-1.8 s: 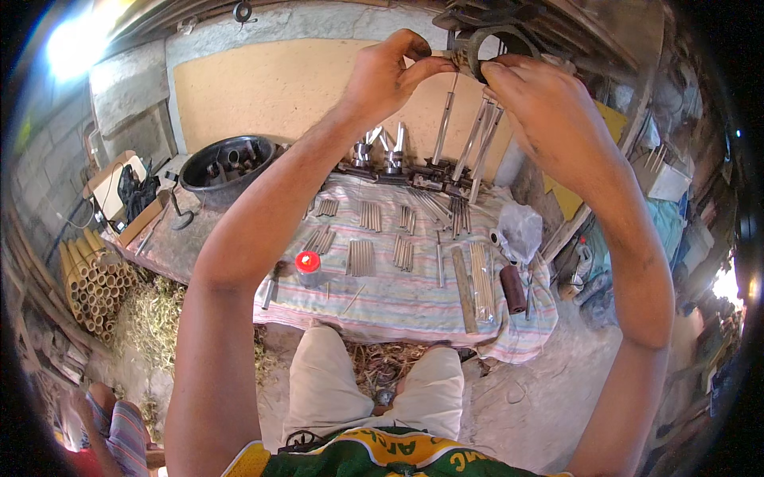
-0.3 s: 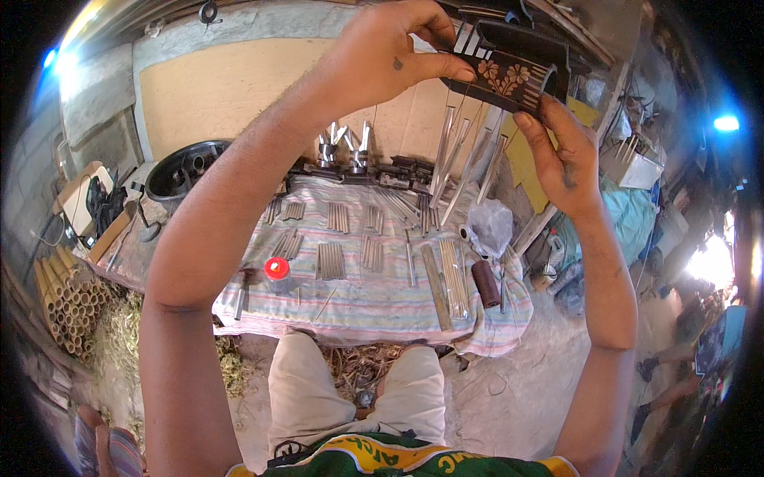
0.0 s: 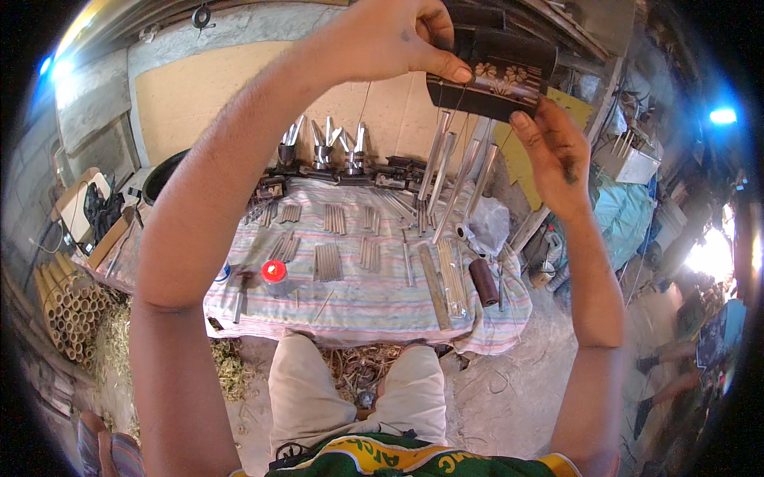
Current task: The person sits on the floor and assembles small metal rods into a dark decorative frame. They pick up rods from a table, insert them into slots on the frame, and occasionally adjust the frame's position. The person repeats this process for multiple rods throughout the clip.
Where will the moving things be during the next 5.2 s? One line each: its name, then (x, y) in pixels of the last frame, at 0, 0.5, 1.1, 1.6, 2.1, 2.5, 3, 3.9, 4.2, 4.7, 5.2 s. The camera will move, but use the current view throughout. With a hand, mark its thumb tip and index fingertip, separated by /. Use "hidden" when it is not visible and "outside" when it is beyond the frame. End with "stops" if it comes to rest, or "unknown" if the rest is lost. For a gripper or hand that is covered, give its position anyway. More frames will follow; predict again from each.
dark decorated wind chime frame: (492, 69) (442, 120) (445, 127) (432, 211) (394, 330) (400, 324) (396, 318) stops
long thin wooden stick: (323, 306) (323, 306) (323, 306) (323, 306) (323, 306) (323, 306) (340, 301) (383, 287) (392, 297) (313, 276) (334, 283)
left hand: (459, 70)/(437, 45) (439, 119)/(414, 96) (448, 119)/(421, 106) (427, 200)/(411, 188) (356, 247)/(352, 237) (299, 298)/(298, 291) (323, 307)/(320, 296) (381, 314)/(381, 307) (384, 319)/(386, 313) (296, 295)/(293, 293) (303, 301)/(304, 288)
right hand: (518, 117)/(513, 99) (486, 141)/(466, 129) (482, 147)/(469, 131) (433, 218)/(437, 203) (400, 338)/(404, 324) (400, 333)/(407, 321) (394, 328)/(403, 317) stops

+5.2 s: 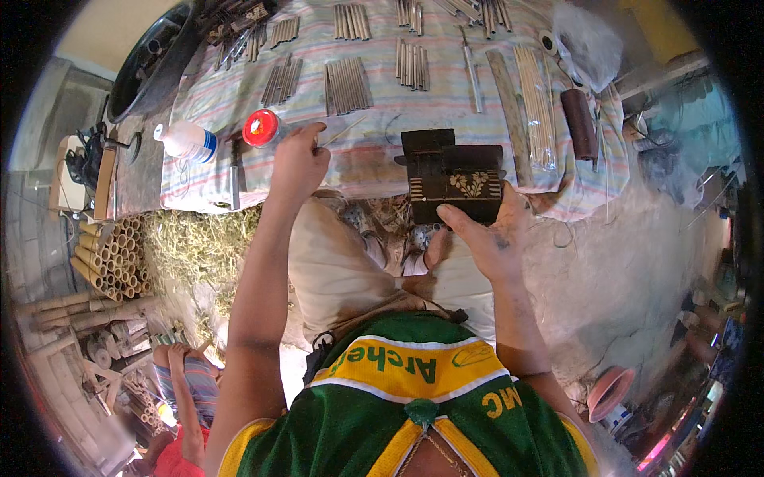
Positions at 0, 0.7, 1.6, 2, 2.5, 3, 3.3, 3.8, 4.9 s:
short wooden stick: (316, 141) (233, 125) (243, 123) (384, 179) (411, 186) (414, 191) (414, 190) (414, 187) (313, 147)
left hand: (317, 150)/(315, 130) (236, 124)/(231, 120) (243, 123)/(236, 120) (380, 184)/(368, 165) (412, 192)/(400, 174) (418, 197)/(405, 183) (418, 204)/(410, 192) (423, 216)/(430, 205) (240, 168)/(234, 160)

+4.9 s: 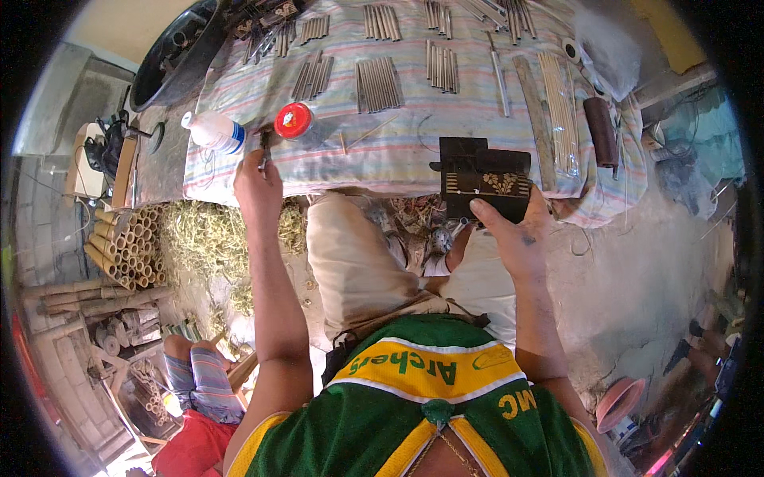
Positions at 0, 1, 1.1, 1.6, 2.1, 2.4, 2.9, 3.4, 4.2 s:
dark decorated wind chime frame: (483, 180) (483, 173) (483, 173) (481, 176) (474, 178) (470, 179) (475, 180) (476, 182) (484, 201)
small hammer with metal handle: (264, 157) (438, 213) (437, 212) (406, 215) (266, 163) (266, 169) stops
left hand: (269, 161)/(262, 153) (419, 242)/(412, 223) (418, 241)/(411, 223) (390, 231)/(383, 218) (267, 167)/(257, 161) (418, 187)/(414, 171) (444, 182)/(431, 174) (433, 193)/(423, 183) (406, 205)/(413, 197)
right hand: (476, 202)/(494, 181) (471, 200)/(489, 174) (472, 200)/(488, 174) (474, 203)/(490, 174) (468, 205)/(486, 177) (462, 208)/(481, 181) (466, 211)/(482, 185) (467, 212)/(485, 184) (479, 233)/(494, 207)

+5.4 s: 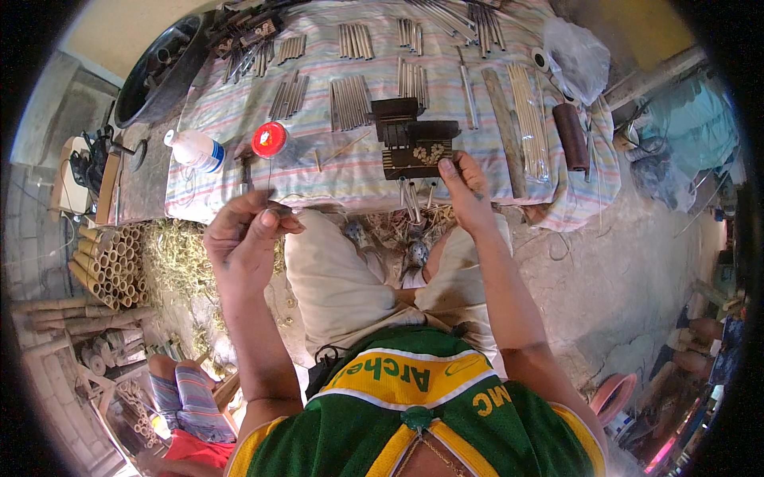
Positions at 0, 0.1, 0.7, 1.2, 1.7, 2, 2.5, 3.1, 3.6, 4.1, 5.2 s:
dark decorated wind chime frame: (415, 142) (414, 148) (415, 163) stops
silver metal chime tube: hidden hidden hidden hidden (367, 99) (374, 100) (357, 78) (442, 228) (438, 244) (443, 249) (444, 251)
left hand: (265, 217)/(262, 194) (275, 219)/(274, 202) (351, 260)/(346, 245) (446, 288)/(456, 264) (400, 259)/(409, 246) (375, 261)/(380, 254) (364, 233)/(367, 235) (390, 214)/(391, 214) (416, 235)/(410, 231) (429, 241)/(422, 234) (431, 249)/(427, 242)
right hand: (441, 164)/(438, 160) (436, 173)/(436, 167) (438, 193)/(448, 186) (471, 203)/(477, 188) (393, 86)/(390, 80) (380, 98)/(369, 96) (373, 72)/(358, 68) (443, 235)/(444, 222) (435, 252)/(439, 239) (439, 256)/(441, 244) (442, 255)/(446, 246)

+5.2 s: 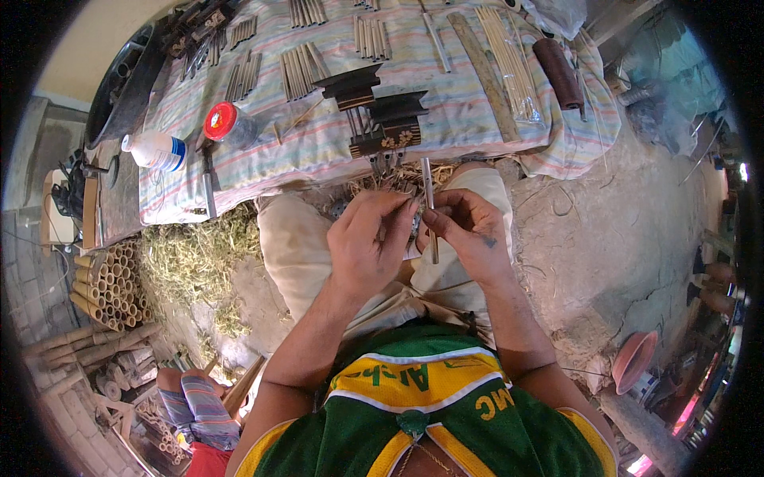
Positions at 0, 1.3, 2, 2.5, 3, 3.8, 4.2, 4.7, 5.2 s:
dark decorated wind chime frame: (377, 114) (377, 114) (372, 110) outside hidden hidden hidden hidden hidden
silver metal chime tube: (430, 210) (393, 203) (371, 199) (286, 129) hidden hidden hidden hidden hidden
left hand: (410, 207)/(402, 198) (336, 220)/(335, 210) (344, 247)/(338, 241) (214, 189)/(215, 178) unknown
right hand: (428, 216)/(431, 204) (405, 221)/(412, 203) (403, 142)/(410, 114) (415, 15)/(400, 1) unknown

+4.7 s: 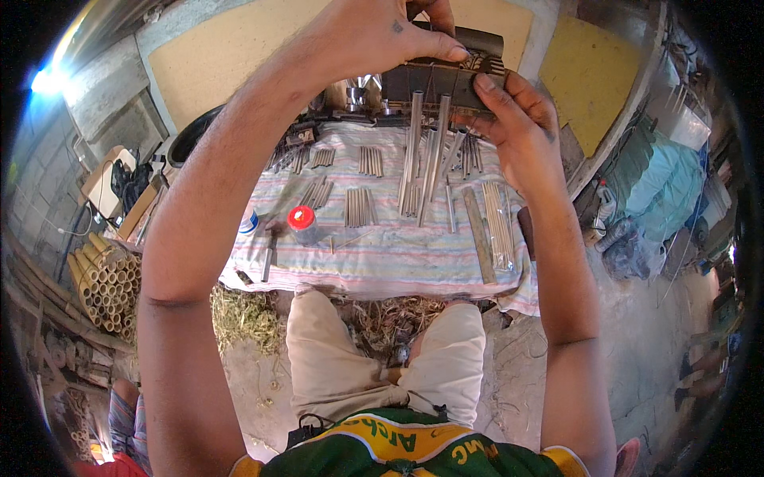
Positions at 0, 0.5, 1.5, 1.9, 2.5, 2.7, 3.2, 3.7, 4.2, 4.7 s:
dark decorated wind chime frame: (444, 72) (445, 72) (444, 73) (449, 80) (434, 226) (424, 262) (407, 265) (413, 262) (417, 263) (419, 264)
long thin wooden stick: (353, 237) (353, 237) (353, 237) (353, 237) (353, 237) (353, 237) (353, 237) (370, 223) (395, 248) (397, 250)
silver metal chime tube: (411, 149) (415, 131) (414, 133) (414, 151) (414, 287) (411, 321) (394, 310) (393, 309) hidden hidden
left hand: (458, 51)/(439, 39) (463, 37)/(440, 25) (463, 41)/(442, 29) (464, 56)/(445, 45) (428, 175)/(422, 156) (419, 201)/(418, 185) (360, 221)/(360, 216) (367, 240)/(367, 231) (403, 270)/(401, 261) (404, 273)/(402, 262)
right hand: (487, 78)/(464, 66) (495, 70)/(473, 56) (494, 72)/(475, 61) (461, 90)/(460, 77) (442, 241)/(445, 228) (435, 280)/(436, 267) (413, 288)/(413, 278) stops

